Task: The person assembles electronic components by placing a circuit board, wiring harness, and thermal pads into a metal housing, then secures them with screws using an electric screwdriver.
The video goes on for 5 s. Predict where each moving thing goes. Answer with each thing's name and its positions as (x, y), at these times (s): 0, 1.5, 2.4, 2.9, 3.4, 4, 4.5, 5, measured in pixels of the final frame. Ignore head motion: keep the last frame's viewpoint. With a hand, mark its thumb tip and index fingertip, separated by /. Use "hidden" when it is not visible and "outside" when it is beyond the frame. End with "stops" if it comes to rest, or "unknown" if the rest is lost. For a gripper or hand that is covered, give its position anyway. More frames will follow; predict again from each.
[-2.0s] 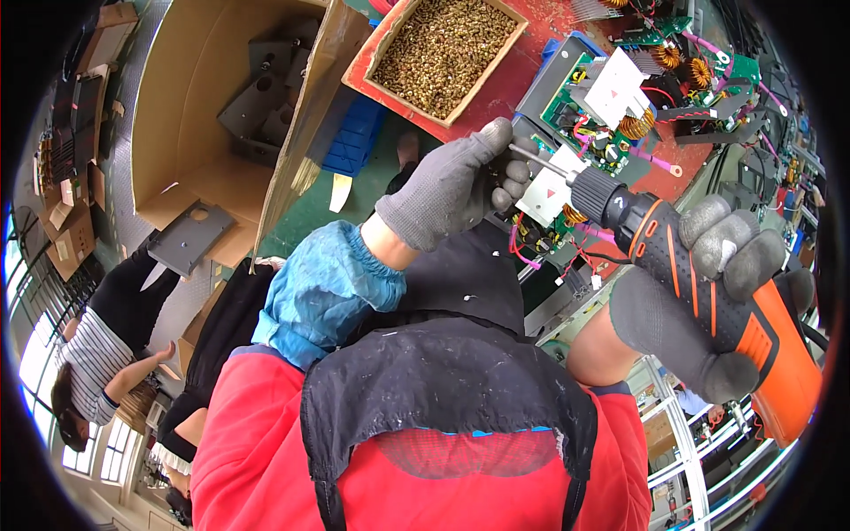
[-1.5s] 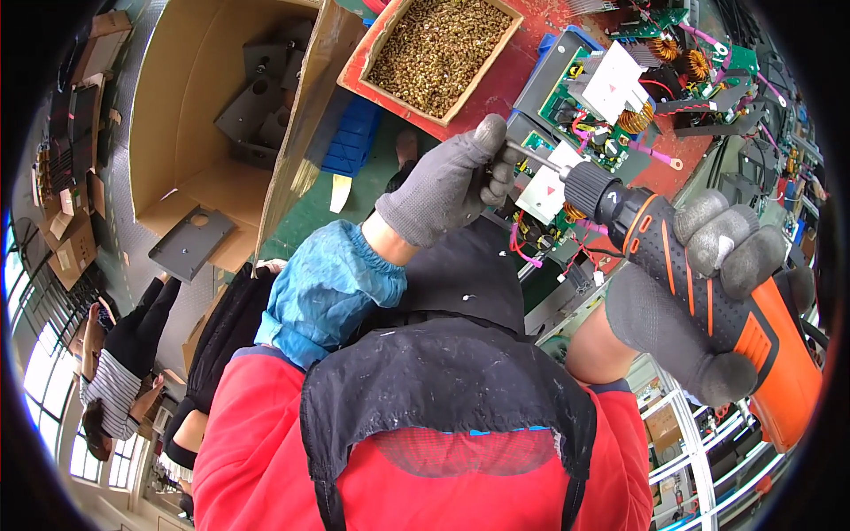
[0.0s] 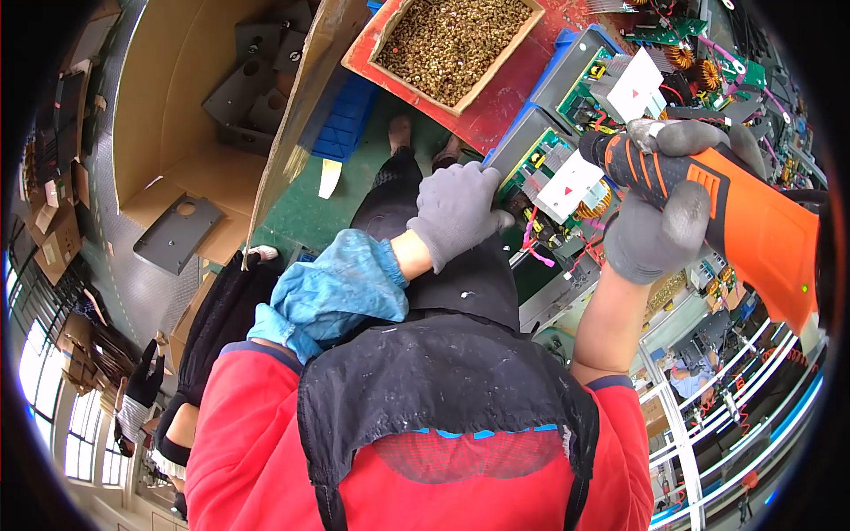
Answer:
orange and black electric screwdriver: (717, 206) (691, 214) (692, 395) (667, 417) (660, 399) (644, 356) (662, 362) (692, 397)
left hand: (505, 222)/(485, 194) (497, 209)/(489, 182) (606, 188)/(594, 207) (613, 213)/(596, 234) (603, 189)/(595, 192) (586, 178)/(577, 178) (592, 177)/(580, 189) (624, 195)/(604, 224)
right hand: (690, 177)/(739, 124) (647, 216)/(708, 143) (681, 487)/(712, 418) (643, 492)/(676, 442) (644, 435)/(691, 385) (632, 353)/(662, 322) (627, 368)/(676, 332) (673, 475)/(715, 418)

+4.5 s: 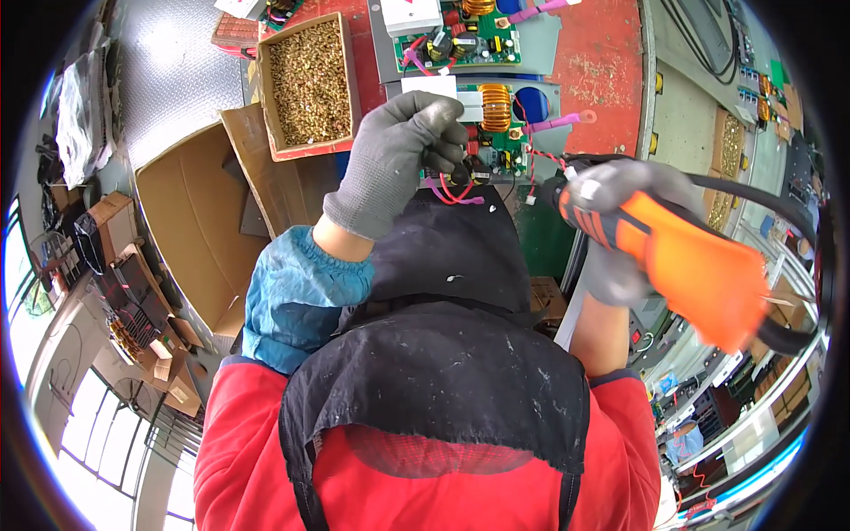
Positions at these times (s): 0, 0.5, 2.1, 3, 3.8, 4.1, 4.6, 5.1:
orange and black electric screwdriver: (657, 239) (726, 276) (663, 52) (650, 10) outside outside outside outside
circuit board assembly on gray metal plate: (458, 29) (458, 29) (456, 20) (441, 13) (441, 13) (441, 13) (441, 13) (456, 21)
left hand: (440, 101)/(451, 116) (466, 87)/(489, 128) (416, 11)/(386, 32) (361, 26)/(382, 28) (313, 41)/(359, 47) (319, 34)/(361, 33) (345, 43)/(377, 42) (431, 88)/(411, 84)
right hand: (602, 275)/(650, 180) (740, 442)/(792, 300) (625, 38)/outside (617, 10)/outside unknown

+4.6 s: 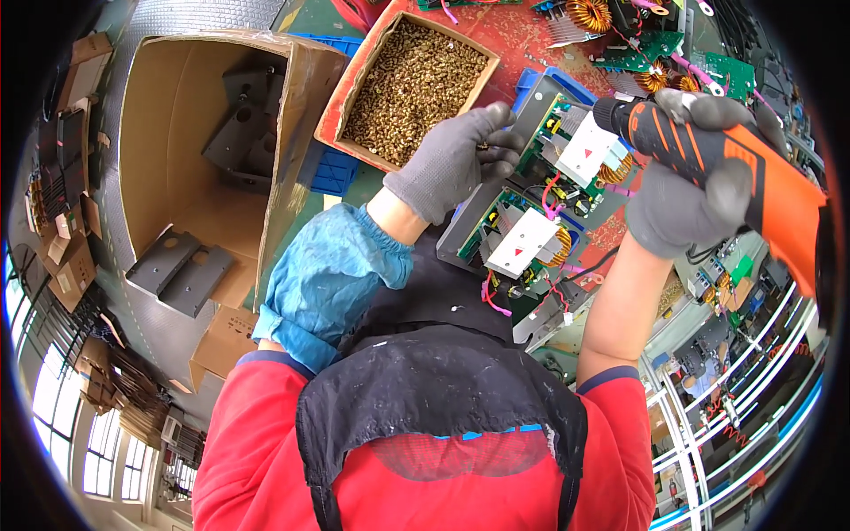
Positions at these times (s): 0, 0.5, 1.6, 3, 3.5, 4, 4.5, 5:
orange and black electric screwdriver: (737, 173) (720, 147) (748, 206) (751, 334) (761, 328) (768, 337) (774, 328) (774, 331)
left hand: (492, 106)/(511, 122) (517, 190)/(500, 170) (491, 124)/(507, 117) (601, 143)/(600, 166) (615, 139)/(614, 159) (610, 127)/(601, 158) (633, 146)/(610, 172) (622, 131)/(602, 167)
right hand: (741, 178)/(758, 110) (700, 115)/(740, 84) (747, 226)/(770, 133) (736, 431)/(763, 343) (742, 428)/(770, 336) (724, 429)/(765, 334) (731, 433)/(768, 336) (735, 431)/(773, 333)

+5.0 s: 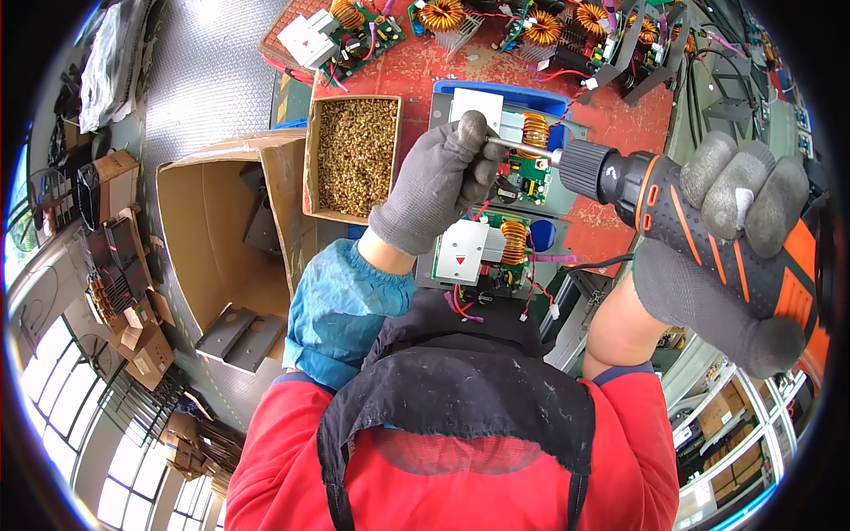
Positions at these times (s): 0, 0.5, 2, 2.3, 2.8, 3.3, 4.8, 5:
orange and black electric screwdriver: (711, 242) (740, 187) (719, 150) (635, 136) (630, 156) stops
circuit board assembly on gray metal plate: (486, 255) (486, 255) (486, 255) (486, 255) (493, 256) (523, 294) (603, 471) (603, 471)
circuit board assembly on gray metal plate: (505, 153) (505, 153) (505, 153) (505, 153) (505, 153) (494, 128) (603, 424) (596, 420)
left hand: (474, 110)/(491, 151) (404, 83)/(441, 106) (379, 168)/(361, 144) (442, 222)/(425, 174) (483, 135)/(495, 69) (479, 96)/(475, 82) (627, 426)/(625, 414) (595, 414)/(591, 398)
right hand: (737, 428)/(761, 246) (783, 265)/(749, 153) (736, 134)/(723, 130) (627, 132)/(637, 130) (474, 288)/(467, 281) (488, 298)/(480, 297) (603, 446)/(601, 436) (594, 445)/(591, 437)

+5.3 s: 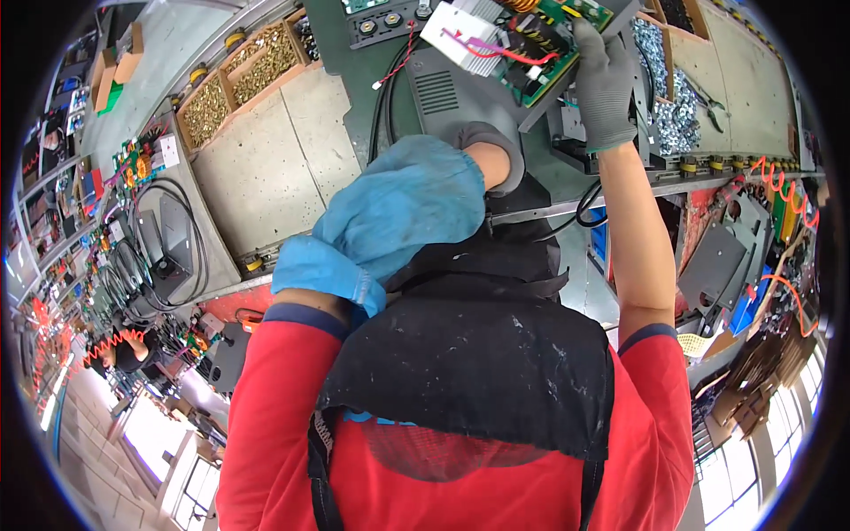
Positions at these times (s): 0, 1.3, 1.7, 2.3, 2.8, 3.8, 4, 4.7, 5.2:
circuit board assembly on gray metal plate: (584, 113) (584, 113) (607, 91) (683, 51) (675, 56) (597, 71) (596, 69) (581, 62) (573, 65)
circuit board assembly on gray metal plate: (521, 42) (449, 138) stops
left hand: (491, 183)/(484, 169) (380, 173)/(372, 150) (520, 149)/(513, 106) (609, 135)/(593, 122) (576, 153)/(568, 145) (609, 137)/(609, 112) (606, 144)/(598, 123) (592, 138)/(576, 128) (591, 115)/(581, 115)
right hand: (582, 26)/(572, 29) (460, 146)/(487, 121) (613, 91)/(625, 71) (707, 47)/(709, 31) (709, 48)/(708, 34) (619, 65)/(624, 46) (622, 53)/(628, 34) (614, 50)/(621, 39) (617, 61)/(625, 46)

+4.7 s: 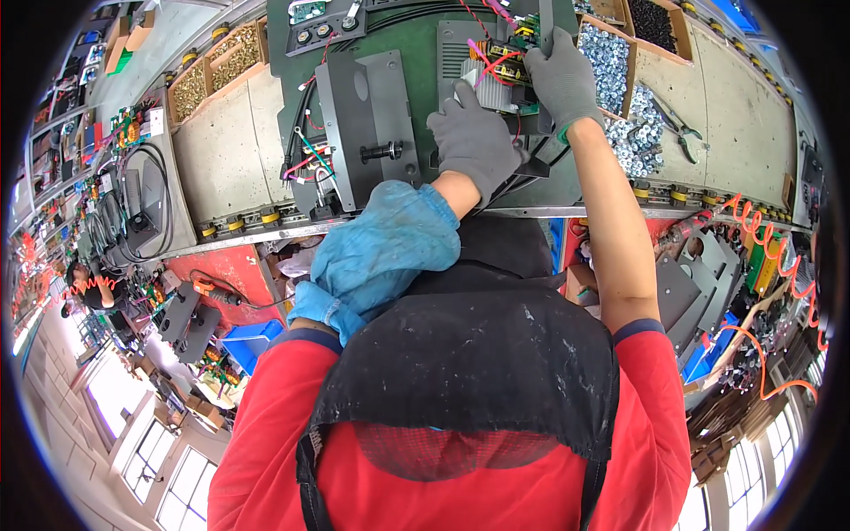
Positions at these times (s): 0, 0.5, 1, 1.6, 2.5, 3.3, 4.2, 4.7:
circuit board assembly on gray metal plate: (521, 69) (514, 72) (483, 78) (545, 93) (545, 93) (545, 93) (545, 93) (517, 92)
dark green conveyor pallet: (425, 93) (425, 93) (425, 93) (412, 82) (483, 83) stops
red pneumatic screwdriver: (688, 223) (688, 223) (688, 223) (688, 223) (688, 223) (665, 189) (448, 264) (557, 243)
left hand: (500, 142)/(484, 131) (482, 115)/(470, 115) (439, 106)/(418, 81) (302, 180)/(307, 185) (315, 129)/(319, 118) (285, 121)/(302, 114) (403, 142)/(426, 158) (562, 74)/(589, 83)
right hand: (532, 50)/(551, 41) (532, 61)/(551, 47) (469, 109)/(505, 73) (496, 135)/(501, 116) (661, 203)/(671, 181) (640, 214)/(659, 180) (432, 279)/(440, 266) (526, 252)/(547, 243)

